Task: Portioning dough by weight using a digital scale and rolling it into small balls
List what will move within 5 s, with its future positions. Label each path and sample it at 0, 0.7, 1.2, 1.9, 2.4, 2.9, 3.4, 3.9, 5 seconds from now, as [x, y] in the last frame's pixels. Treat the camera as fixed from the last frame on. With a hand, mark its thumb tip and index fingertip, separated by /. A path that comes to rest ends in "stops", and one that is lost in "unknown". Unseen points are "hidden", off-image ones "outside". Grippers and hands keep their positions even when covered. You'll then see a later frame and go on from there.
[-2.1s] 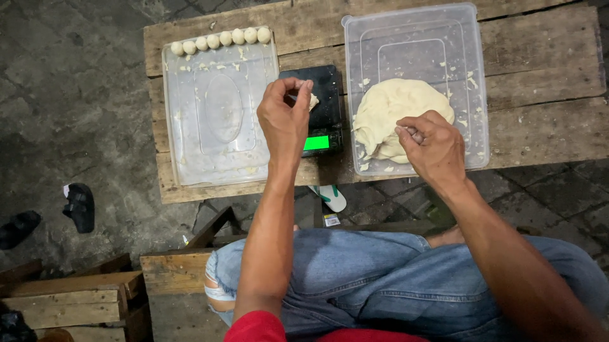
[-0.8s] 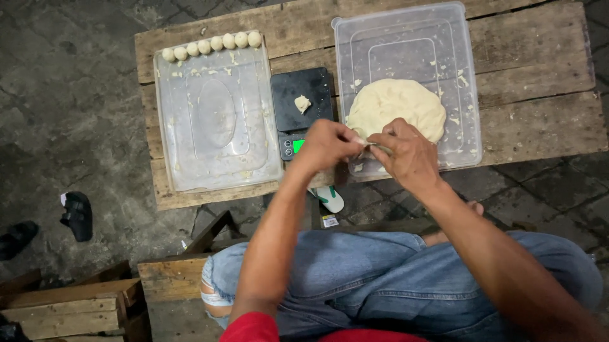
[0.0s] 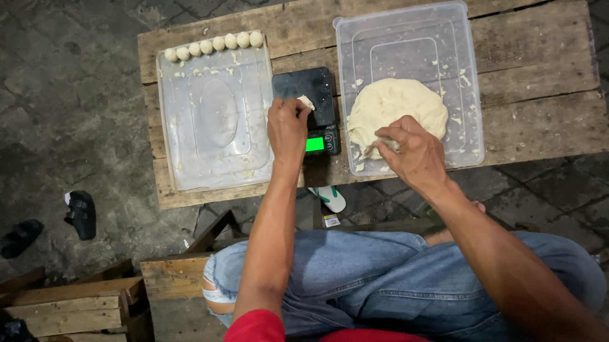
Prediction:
left hand: [308, 113]/[302, 112] [274, 90]/[271, 89] [349, 136]/[347, 127] [362, 166]/[362, 160] [301, 107]/[303, 101] [307, 110]/[296, 104] [305, 106]/[303, 102] [297, 102]/[293, 97] [314, 91]/[311, 87]
right hand: [380, 145]/[379, 135] [385, 137]/[386, 128] [389, 136]/[387, 128] [377, 154]/[376, 138] [379, 147]/[378, 135] [380, 147]/[380, 135] [381, 145]/[381, 134] [386, 141]/[386, 130] [403, 125]/[403, 124]

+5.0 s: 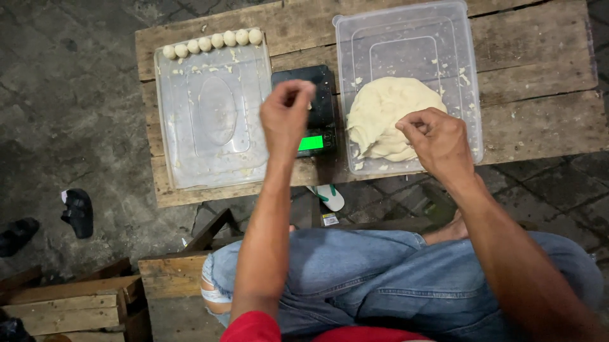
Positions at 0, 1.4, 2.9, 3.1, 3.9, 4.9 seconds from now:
small dough portion: [308, 105] [304, 101] [302, 119] [302, 119] [302, 119] [295, 93]
left hand: [314, 89]/[310, 84] [300, 100]/[298, 92] [355, 213]/[355, 211] [377, 237]/[373, 225] [334, 208]/[338, 212] [295, 99]/[287, 81]
right hand: [403, 123]/[402, 122] [377, 143]/[375, 136] [405, 163]/[413, 161] [406, 186]/[414, 186] [444, 139]/[442, 151] [413, 98]/[412, 106]

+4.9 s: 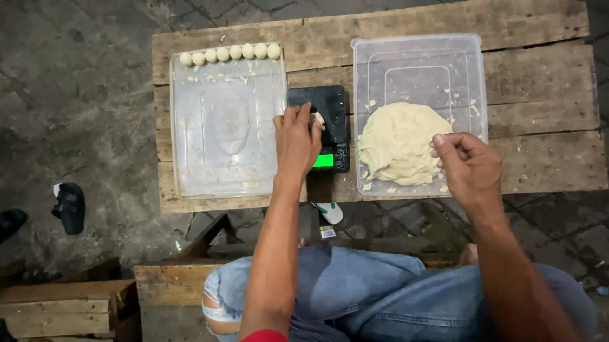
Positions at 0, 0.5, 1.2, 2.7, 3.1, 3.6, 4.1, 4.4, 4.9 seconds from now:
small dough portion: [318, 120] [322, 124] [378, 142] [405, 156] [397, 154] [408, 154] [417, 156] hidden hidden
left hand: [316, 123]/[309, 104] [324, 136]/[318, 122] [386, 151]/[378, 120] [397, 162]/[396, 148] [398, 158]/[390, 149] [402, 157]/[400, 142] [415, 165]/[428, 139] [413, 175]/[411, 132] [386, 164]/[398, 154]
right hand: [439, 139]/[435, 145] [414, 151]/[414, 154] [393, 167]/[400, 141] [402, 165]/[411, 145] [401, 164]/[402, 148] [408, 161]/[412, 143] [419, 156]/[412, 151] [419, 161]/[415, 152] [385, 193]/[391, 149]

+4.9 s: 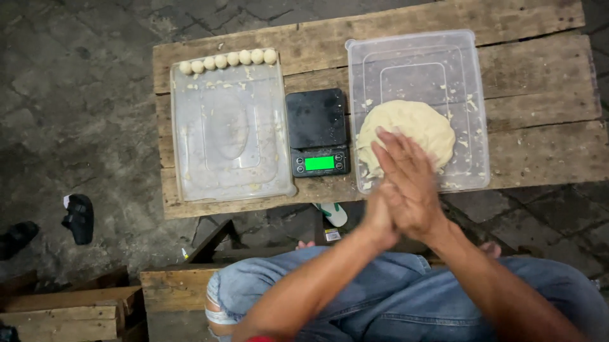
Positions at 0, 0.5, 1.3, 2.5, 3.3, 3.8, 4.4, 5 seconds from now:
small dough portion: hidden hidden hidden hidden [164, 75] [175, 69] [181, 69] [181, 69]
left hand: [381, 160]/[392, 150] [374, 147]/[406, 139] [372, 146]/[411, 134] [365, 150]/[363, 140] [164, 82]/[153, 63] [170, 69]/[158, 59] [220, 81]/[231, 91] [378, 179]/[388, 151]
right hand: [378, 183]/[381, 140] [385, 181]/[380, 138] [385, 176]/[396, 143] [445, 129]/[440, 106] [424, 122]/[419, 105] [419, 120]/[414, 106] [438, 139]/[444, 137] [428, 164]/[430, 139]

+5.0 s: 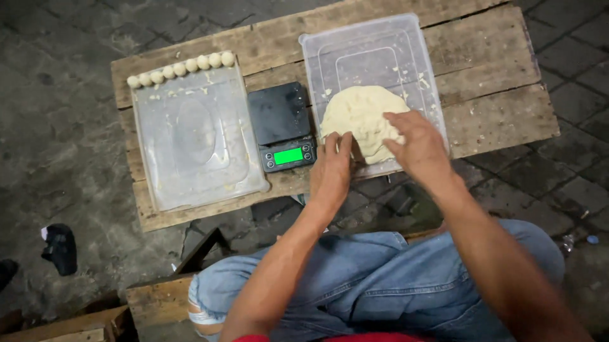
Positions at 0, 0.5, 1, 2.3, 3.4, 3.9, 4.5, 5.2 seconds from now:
small dough portion: hidden hidden hidden hidden [342, 134] [358, 130] [333, 126] [275, 112]
left hand: [344, 162]/[348, 134] [346, 152]/[351, 133] [348, 147]/[350, 140] [343, 156]/[345, 136] [339, 139]/[339, 130] [345, 133]/[357, 127] [336, 126]/[332, 118] [278, 121]/[265, 110]
right hand: [388, 142]/[387, 118] [367, 158]/[358, 127] [359, 147]/[353, 129] [355, 151]/[350, 127] [358, 146]/[353, 128] [358, 131]/[357, 116] [360, 127]/[359, 118] [369, 127]/[368, 116]

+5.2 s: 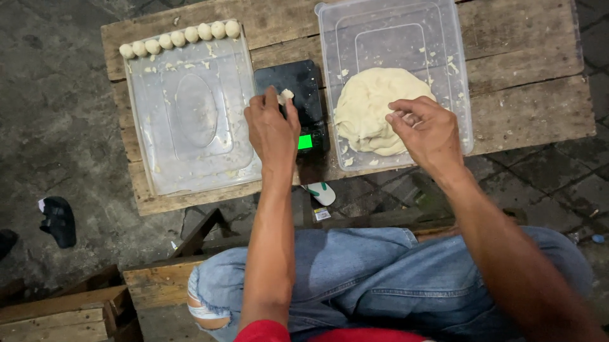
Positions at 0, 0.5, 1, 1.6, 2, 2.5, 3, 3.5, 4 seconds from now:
left hand: [289, 105]/[275, 93] [365, 140]/[372, 130] [365, 148]/[364, 138] [280, 98]/[279, 87] [284, 104]/[283, 100] [281, 106]/[281, 99] [280, 98]/[275, 89] [362, 143]/[360, 134] [369, 142]/[366, 140]
right hand: [392, 119]/[392, 106] [387, 140]/[381, 117] [384, 131]/[380, 122] [383, 134]/[380, 123] [384, 131]/[383, 120] [383, 129]/[385, 121] [387, 127]/[388, 120] [387, 125]/[387, 122] [377, 136]/[374, 126]

